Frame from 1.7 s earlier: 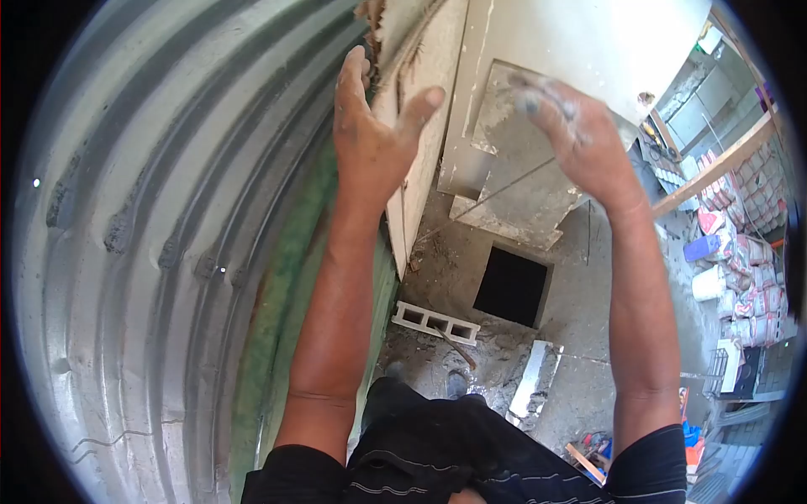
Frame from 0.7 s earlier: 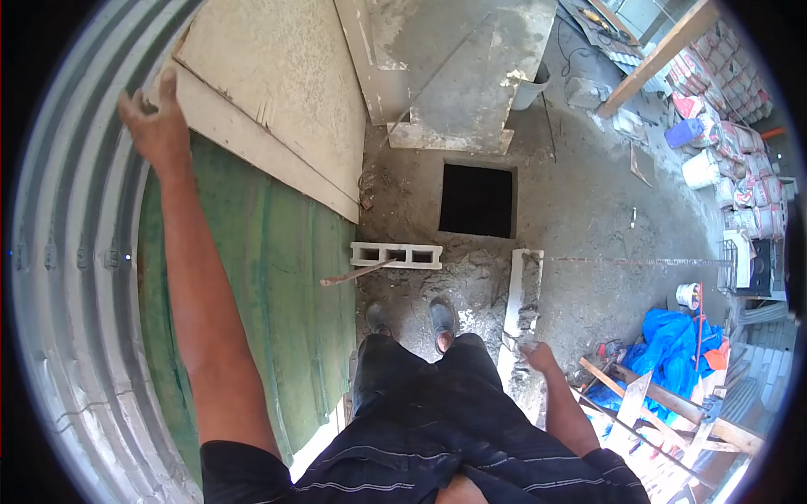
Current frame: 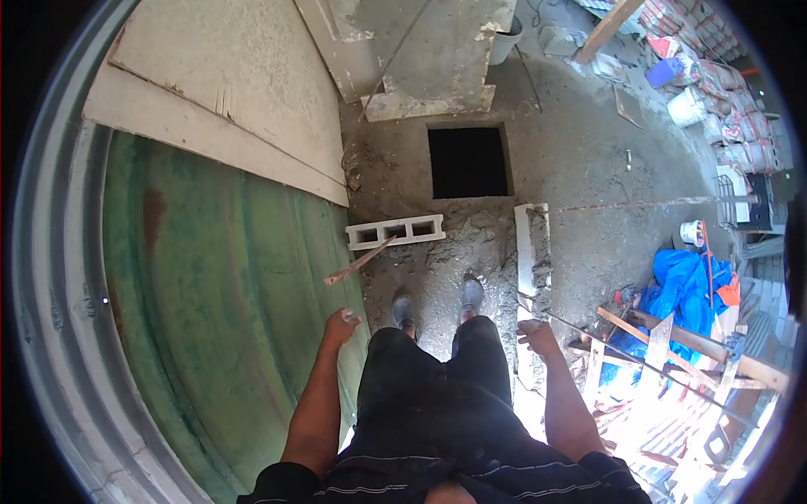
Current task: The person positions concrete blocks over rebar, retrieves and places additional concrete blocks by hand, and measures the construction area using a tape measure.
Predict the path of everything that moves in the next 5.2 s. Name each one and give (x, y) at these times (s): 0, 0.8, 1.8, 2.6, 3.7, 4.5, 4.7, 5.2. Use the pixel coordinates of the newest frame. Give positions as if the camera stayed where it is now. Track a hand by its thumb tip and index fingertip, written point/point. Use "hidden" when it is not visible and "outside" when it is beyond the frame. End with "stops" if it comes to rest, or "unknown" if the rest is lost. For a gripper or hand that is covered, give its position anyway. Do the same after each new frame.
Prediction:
left hand: (361, 318)/(351, 310) (367, 234)/(365, 243) (362, 243)/(359, 245) (362, 240)/(361, 241) (364, 239)/(365, 240) (363, 251)/(359, 259) (360, 244)/(345, 231) (366, 244)/(362, 220)
right hand: (521, 325)/(519, 326) (438, 225)/(451, 223) (423, 231)/(431, 227) (422, 230)/(433, 225) (424, 227)/(431, 227) (445, 239)/(457, 237) (450, 237)/(459, 238) (426, 237)/(439, 231)

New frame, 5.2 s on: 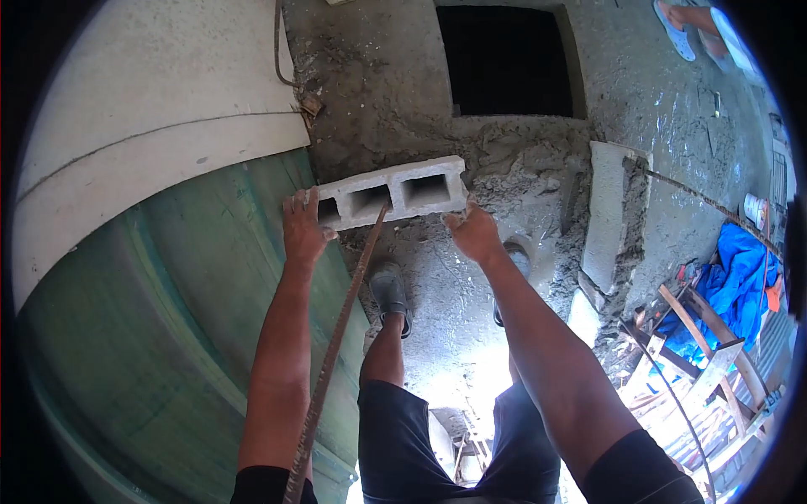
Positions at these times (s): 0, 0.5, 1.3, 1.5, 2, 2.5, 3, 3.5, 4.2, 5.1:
hollow concrete block: hidden hidden (433, 441) (433, 441) (433, 441) (433, 441) (433, 441) (433, 445) (421, 477) outside
left hand: (331, 232)/(314, 188) (348, 264)/(301, 232) outside/(378, 500) outside outside outside/(475, 501) (415, 463)/(410, 465) (419, 451)/(412, 452) outside/(410, 500) outside
right hand: (448, 217)/(474, 197) (518, 281)/(537, 256) (640, 402)/(644, 388) (600, 470)/(609, 451) outside outside/(416, 501) outside outside outside (478, 501)/(469, 492)

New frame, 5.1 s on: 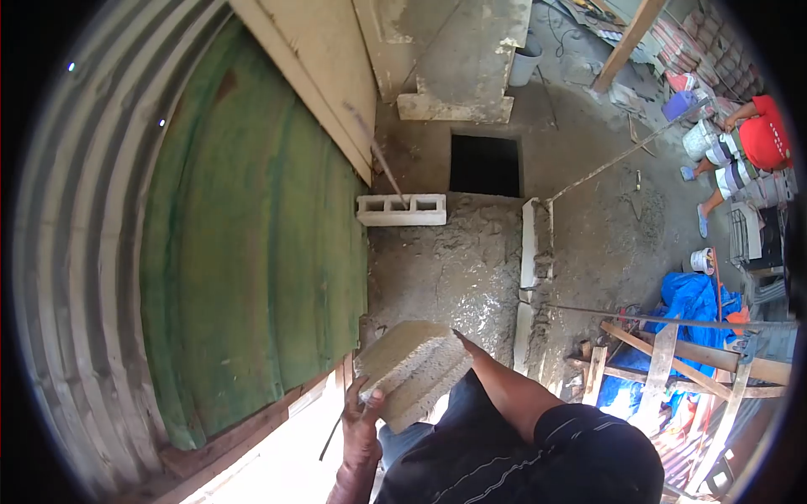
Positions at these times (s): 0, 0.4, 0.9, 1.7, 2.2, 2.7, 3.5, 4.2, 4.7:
hollow concrete block: (411, 374) (406, 342) (441, 259) (492, 221) (494, 212) (496, 215) (498, 214) (488, 217) (460, 261)
left hand: (381, 395)/(370, 379) (365, 311)/(364, 308) (397, 213)/(402, 224) (438, 187)/(449, 196) (461, 184)/(458, 189) (462, 203)/(458, 201) (462, 200)/(458, 200) (461, 190)/(456, 188) (427, 258)/(423, 257)
right hand: (433, 344)/(427, 344) (442, 295)/(436, 297) (483, 232)/(484, 233) (512, 193)/(520, 196) (509, 193)/(518, 196) (510, 193)/(519, 197) (510, 195)/(521, 197) (503, 205)/(514, 205) (475, 241)/(483, 241)

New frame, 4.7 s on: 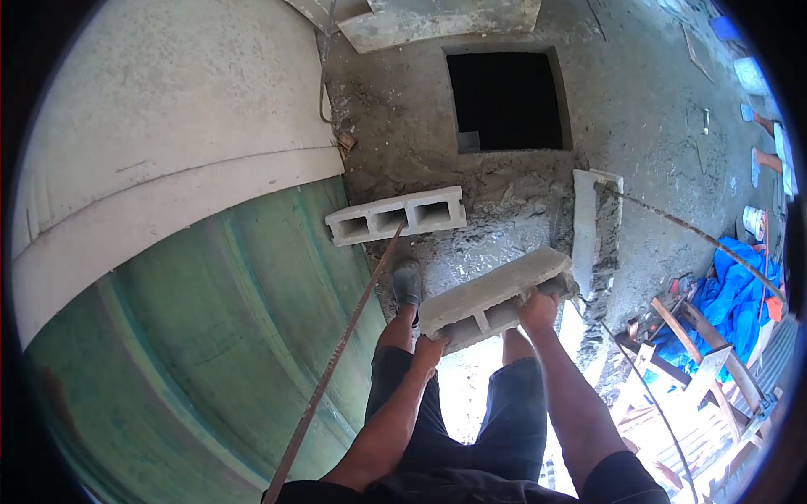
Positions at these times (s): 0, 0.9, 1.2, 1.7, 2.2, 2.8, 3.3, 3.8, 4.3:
hollow concrete block: (494, 300) (485, 285) stops
left hand: (449, 337)/(442, 327) (446, 315)/(438, 313) (405, 305)/(394, 300) (354, 391)/(294, 358) (257, 468)/(241, 419) (278, 458)/(251, 426) (316, 418)/(267, 373) (323, 321)/(325, 300) (328, 347)/(317, 321)
right hand: (518, 299)/(530, 295) (496, 292)/(505, 285) (510, 308)/(518, 302) (556, 361)/(561, 356) (610, 389)/(611, 380) (579, 416)/(577, 412) (586, 410)/(584, 405) (584, 460)/(579, 458) unknown

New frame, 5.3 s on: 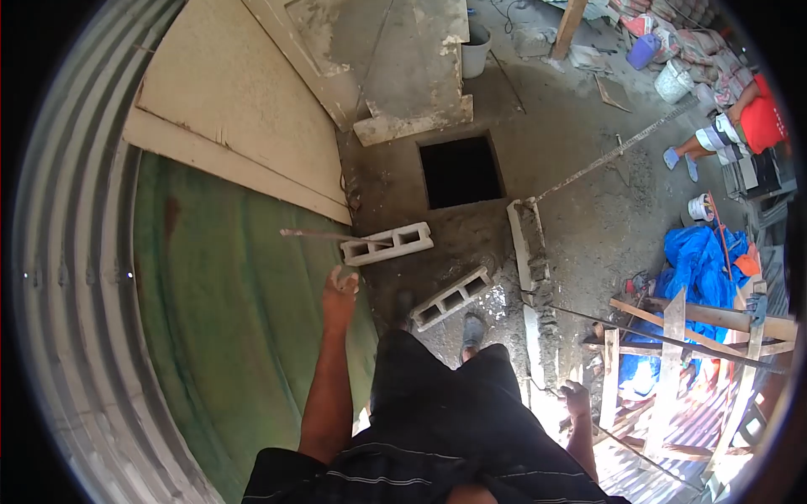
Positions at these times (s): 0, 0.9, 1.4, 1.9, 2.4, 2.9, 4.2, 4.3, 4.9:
left hand: (356, 277)/(343, 270) (364, 322)/(365, 323) (383, 334)/(379, 332) (573, 72)/(559, 61) (396, 382)/(386, 381) (361, 356)/(358, 354) (339, 280)/(343, 285) (344, 271)/(348, 277) (357, 242)/(360, 252)
right hand: (562, 388)/(565, 381) (533, 402)/(536, 394) (516, 442)/(517, 438) (559, 436)/(559, 430) (533, 449)/(529, 445) (557, 414)/(558, 408) (502, 288)/(502, 289) (487, 264)/(487, 270) (416, 231)/(428, 228)

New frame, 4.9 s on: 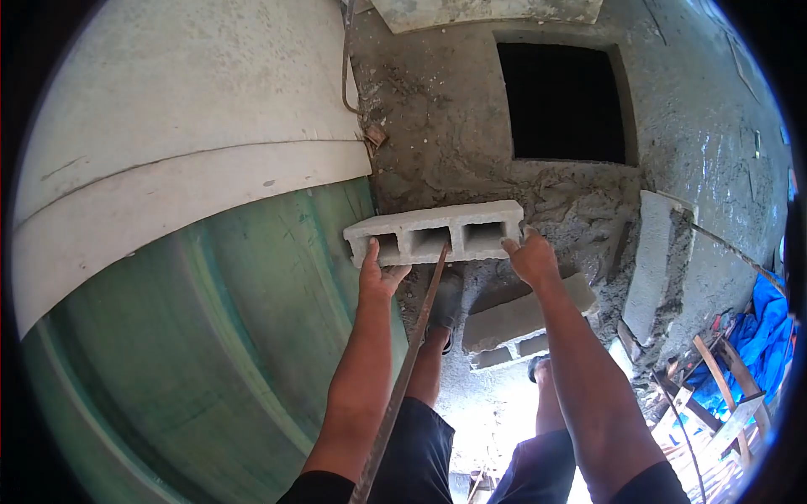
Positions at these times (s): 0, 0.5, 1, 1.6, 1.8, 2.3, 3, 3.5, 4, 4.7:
left hand: (375, 239)/(383, 246) (387, 247)/(386, 242) (384, 241)/(383, 236) (379, 239)/(383, 240) (385, 245)/(385, 242) (385, 272)/(403, 272) (449, 468)/(426, 428) outside unknown
right hand: (508, 243)/(529, 231) (504, 241)/(519, 231) (504, 239)/(524, 227) (538, 201)/(546, 187) (515, 250)/(529, 237) (528, 275)/(549, 254) (617, 502)/(630, 487) outside outside outside/(680, 501)

